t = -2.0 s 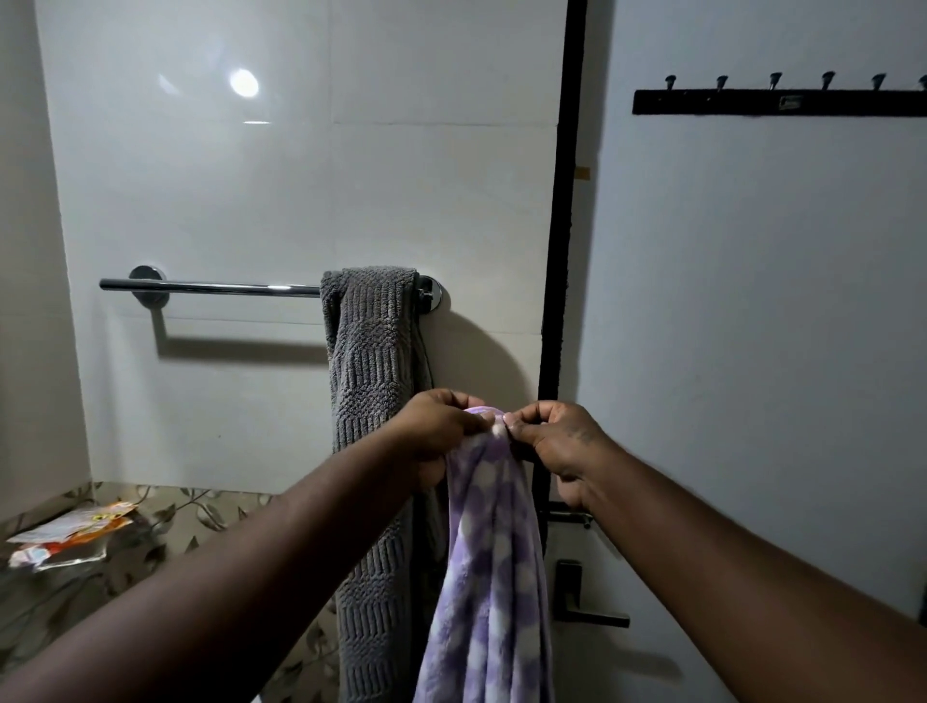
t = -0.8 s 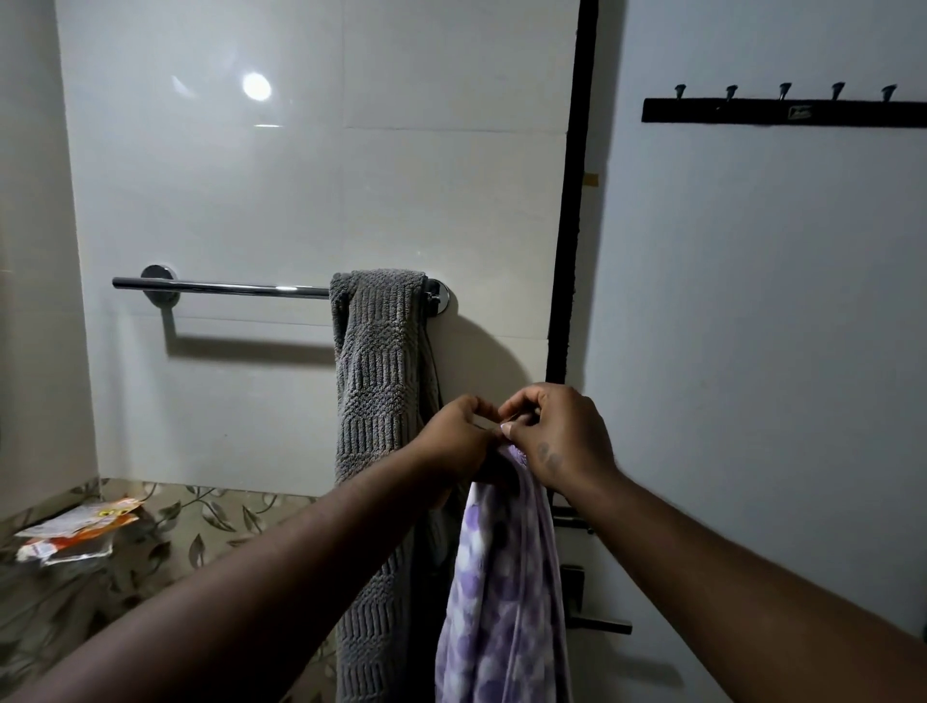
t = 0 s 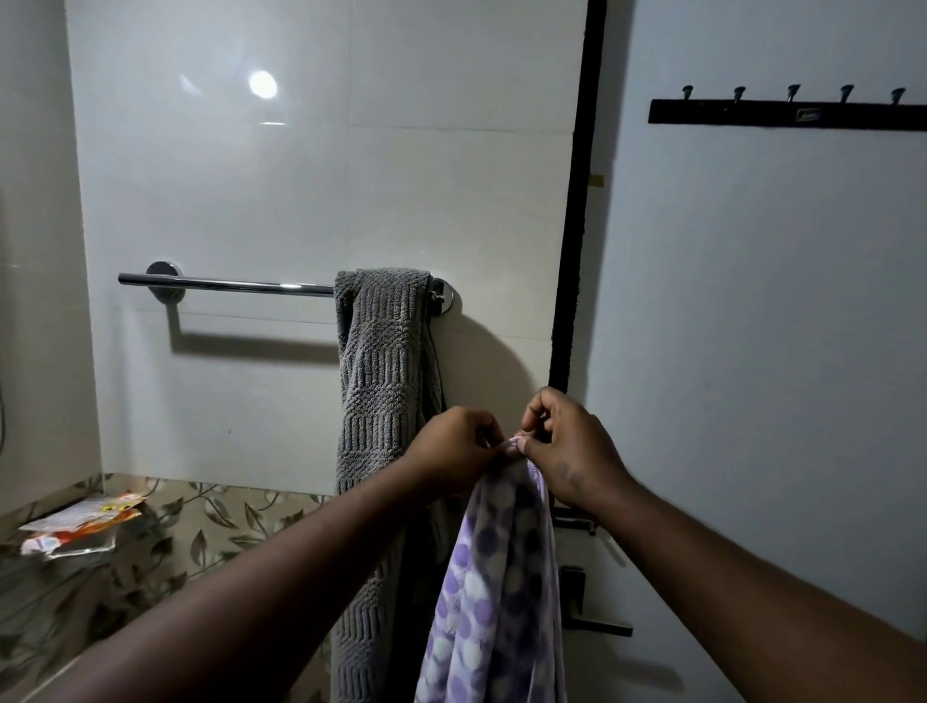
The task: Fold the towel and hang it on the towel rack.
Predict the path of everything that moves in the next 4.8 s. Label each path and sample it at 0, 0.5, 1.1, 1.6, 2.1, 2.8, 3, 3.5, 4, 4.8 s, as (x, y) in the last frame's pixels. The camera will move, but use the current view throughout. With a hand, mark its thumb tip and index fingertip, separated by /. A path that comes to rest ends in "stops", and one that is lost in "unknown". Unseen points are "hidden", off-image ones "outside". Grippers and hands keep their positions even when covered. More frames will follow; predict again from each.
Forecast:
purple polka-dot towel: (497, 587) (501, 580) (524, 561) (499, 578) (488, 567) (472, 578) (474, 576) (474, 564) (471, 575) (470, 581)
left hand: (520, 447)/(498, 452) (514, 410)/(505, 422) (523, 479)/(526, 490) (504, 446)/(492, 430) (494, 444)/(483, 453) (498, 443)/(497, 438) (502, 442)/(481, 441) (488, 432)/(461, 440) (503, 438)/(482, 444) (476, 446)/(445, 444)
right hand: (520, 442)/(530, 434) (530, 407)/(512, 418) (549, 385)/(530, 393) (474, 419)/(497, 436) (529, 395)/(526, 410) (489, 443)/(473, 401) (493, 439)/(477, 438) (501, 433)/(507, 439) (492, 450)/(474, 428) (492, 477)/(467, 441)

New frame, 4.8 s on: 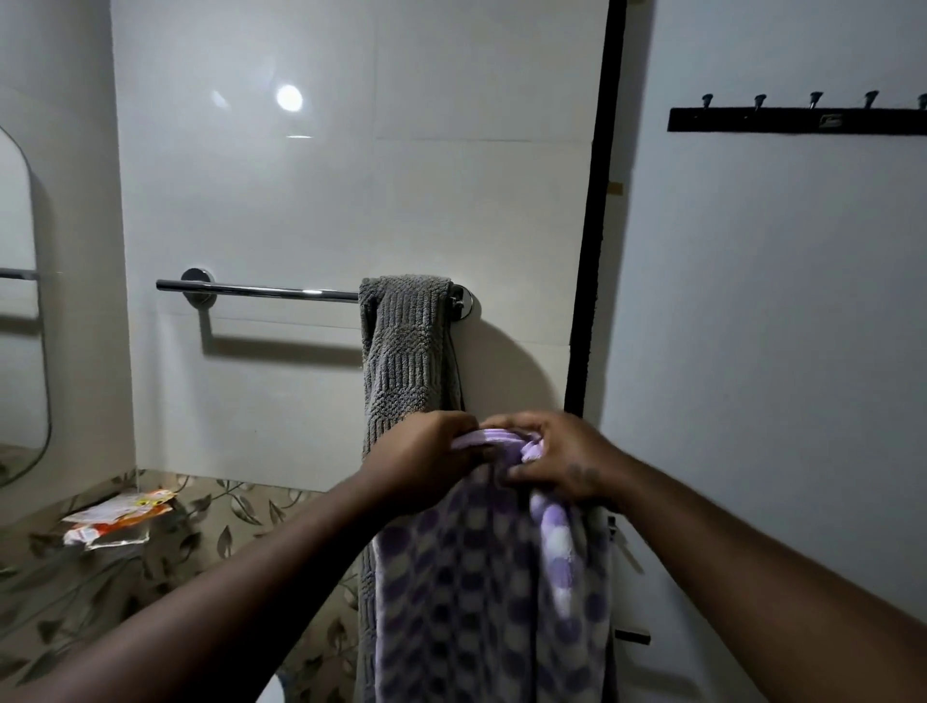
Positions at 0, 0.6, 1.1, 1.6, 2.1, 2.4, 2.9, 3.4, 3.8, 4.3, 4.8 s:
purple polka-dot towel: (490, 580) (508, 576) (509, 573) (502, 563) (514, 588) (508, 593) (518, 567) (522, 536) (544, 525) (554, 512) (504, 510)
left hand: (496, 448)/(465, 446) (490, 440)/(492, 429) (515, 440)/(506, 456) (486, 443)/(487, 424) (500, 472)/(497, 441) (495, 467)/(502, 449) (523, 439)/(520, 437) (522, 401)/(516, 391) (513, 475)/(515, 461) (451, 506)/(461, 525) (405, 383)/(390, 386)
right hand: (512, 480)/(487, 443) (516, 422)/(531, 438) (506, 416)/(521, 428) (545, 429)/(552, 419) (501, 472)/(499, 453) (505, 487)/(501, 465) (548, 425)/(556, 419) (562, 377)/(565, 365) (600, 357)/(609, 348) (622, 353)/(637, 339) (630, 378)/(637, 362)

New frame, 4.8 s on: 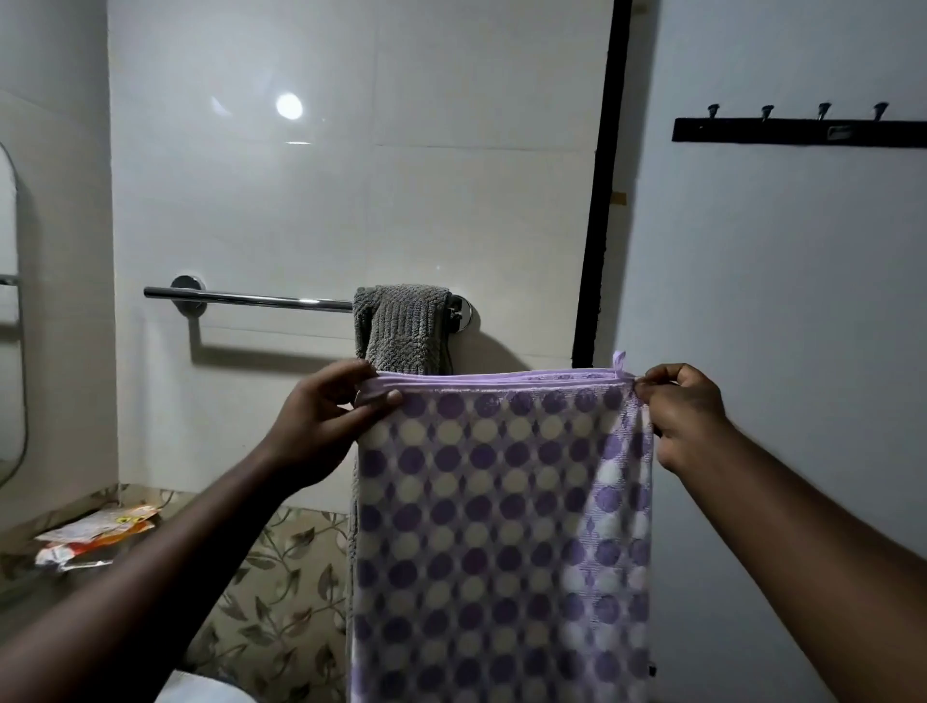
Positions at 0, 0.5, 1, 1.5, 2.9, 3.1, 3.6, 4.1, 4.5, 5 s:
purple polka-dot towel: (503, 536) (460, 535) (478, 544) (520, 580) (475, 572) (401, 548) (222, 398) (260, 368) (241, 378) (257, 390)
left hand: (399, 399)/(383, 401) (381, 354)/(351, 367) (421, 367)/(404, 382) (508, 396)/(502, 422) (538, 368)/(484, 376) (461, 342)/(417, 361) (175, 141)/(181, 138) (237, 290)/(246, 254) (237, 285)/(260, 282) (229, 288)/(230, 305)
right hand: (635, 395)/(643, 378) (624, 400)/(627, 388) (570, 385)/(574, 379) (519, 395)/(533, 396) (513, 541)/(548, 463) (433, 545)/(439, 496) (256, 298)/(251, 269) (291, 233)/(295, 218) (250, 257)/(259, 263) (190, 270)/(224, 309)

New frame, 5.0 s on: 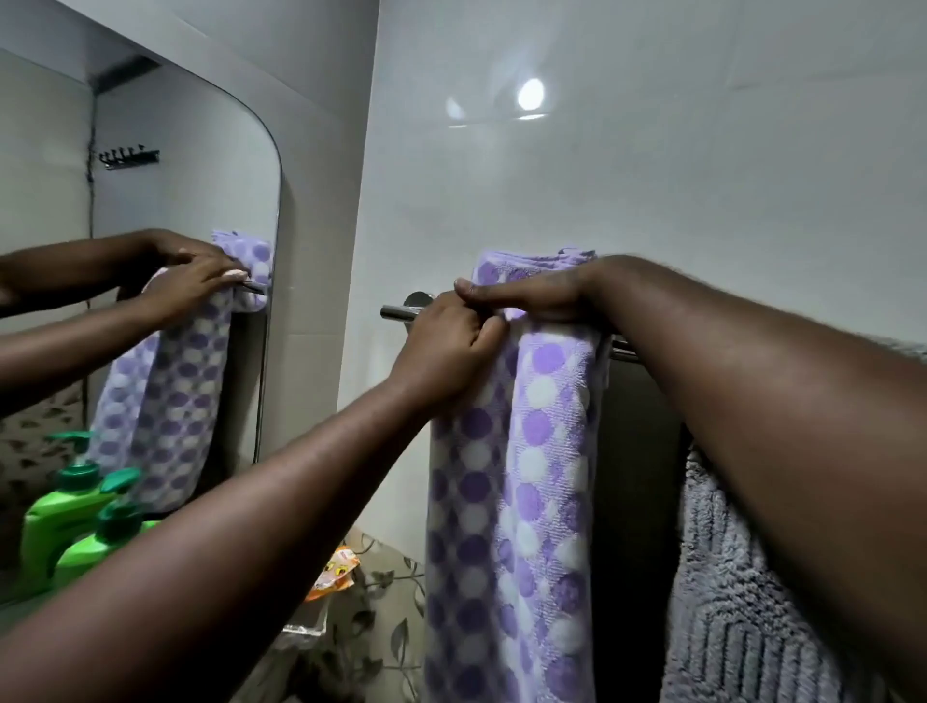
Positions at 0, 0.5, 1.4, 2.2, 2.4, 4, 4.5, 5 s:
purple polka-dot towel: (513, 471) (478, 480) (458, 506) (456, 513) (464, 520) (474, 543) stops
gray textured towel: (739, 609) (739, 609) (739, 609) (739, 609) (739, 609) (902, 610) outside hidden
left hand: (491, 316)/(481, 337) (491, 345)/(453, 337) (503, 351)/(486, 311) (457, 450)/(470, 419) (465, 489)/(461, 421) (838, 470)/(776, 445) outside outside
right hand: (452, 289)/(480, 345) (454, 318)/(476, 363) (467, 309)/(525, 339) (521, 383)/(506, 367) (515, 389)/(488, 294) (850, 609)/outside outside unknown

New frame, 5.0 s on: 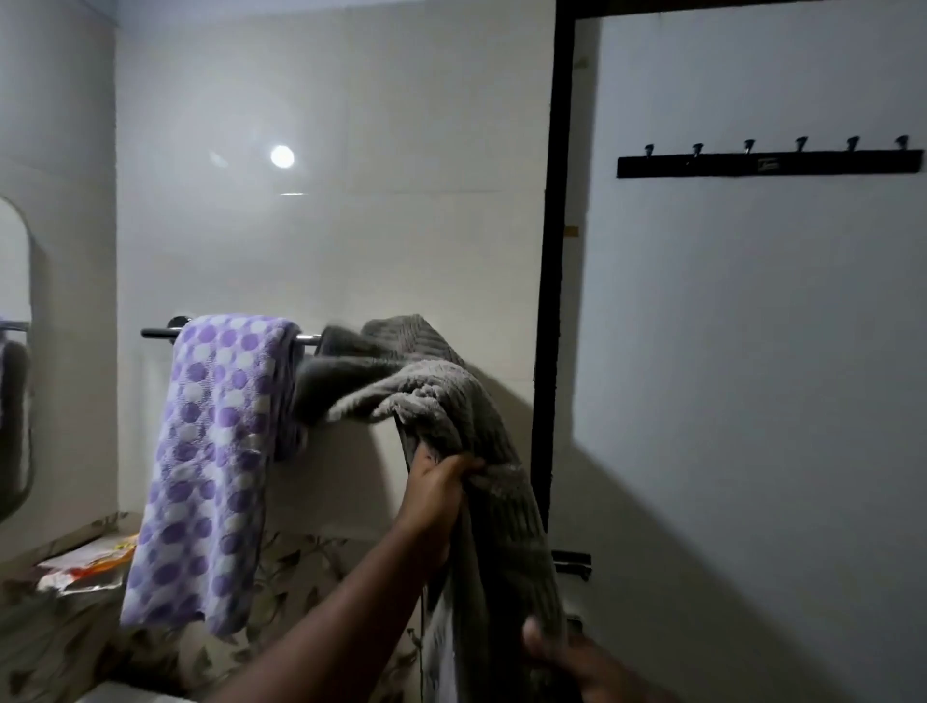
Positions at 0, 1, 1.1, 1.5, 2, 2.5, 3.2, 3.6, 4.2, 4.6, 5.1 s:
gray textured towel: (485, 507) (491, 513) (490, 511) (470, 512) (474, 524) (502, 524) (486, 546) (470, 524) (407, 519) (412, 532) (438, 549)
left hand: (480, 465)/(476, 432) (442, 407)/(450, 398) (437, 402)/(444, 394) (449, 410)/(473, 403) (440, 367)/(413, 372) (475, 390)/(476, 410) (528, 399)/(508, 418) (441, 328)/(432, 359) (469, 343)/(445, 357) (484, 360)/(462, 367) (502, 431)/(502, 422)
right hand: (517, 557)/(486, 578) (580, 420)/(583, 452) (587, 415)/(592, 430) (507, 398)/(529, 423) (511, 383)/(504, 384) (522, 392)/(530, 387) (509, 397)/(506, 398) (535, 433)/(523, 454) (511, 442)/(493, 464) (465, 436)/(466, 446) (475, 428)/(477, 433)

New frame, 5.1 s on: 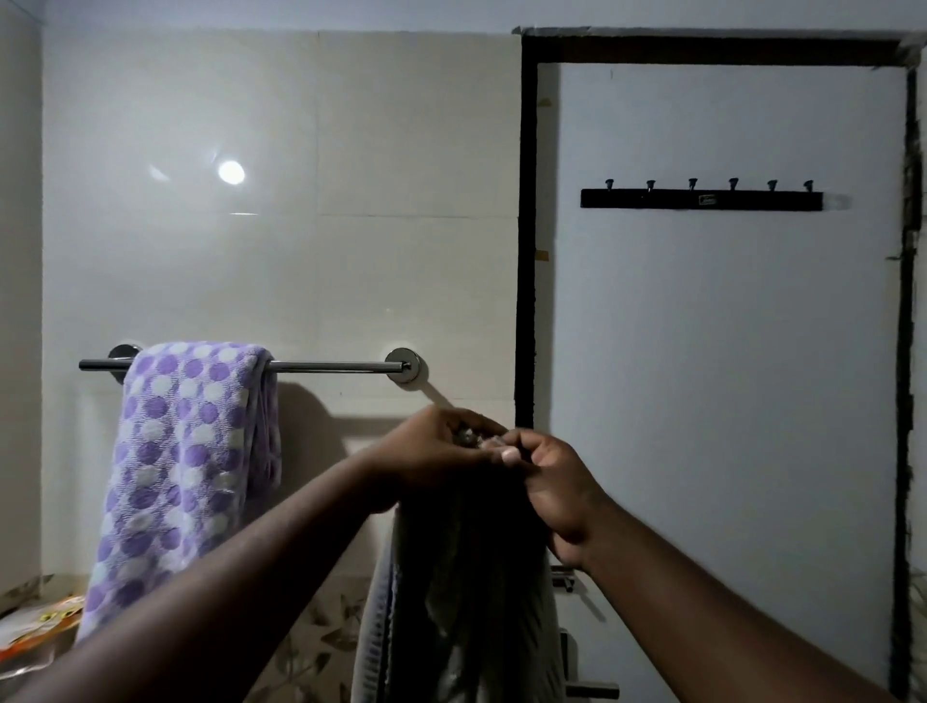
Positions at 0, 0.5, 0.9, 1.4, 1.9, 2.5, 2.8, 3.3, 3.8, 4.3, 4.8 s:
gray textured towel: (466, 580) (473, 560) (495, 571) (480, 573) (471, 571) (483, 582) (485, 583) (465, 573) (467, 567) (463, 569) (457, 578)
left hand: (515, 454)/(508, 444) (470, 377)/(445, 399) (522, 419)/(488, 428) (501, 428)/(491, 423) (452, 408)/(436, 421) (505, 430)/(485, 441) (487, 428)/(489, 420) (463, 419)/(462, 430) (458, 423)/(450, 436) (467, 428)/(456, 449) (459, 440)/(441, 461)
right hand: (484, 452)/(483, 457) (518, 474)/(496, 491) (502, 422)/(501, 428) (523, 446)/(525, 462) (515, 467)/(516, 470) (507, 427)/(500, 440) (514, 452)/(517, 463) (521, 452)/(523, 465) (525, 448)/(526, 458) (536, 465)/(535, 471) (540, 469)/(543, 470)

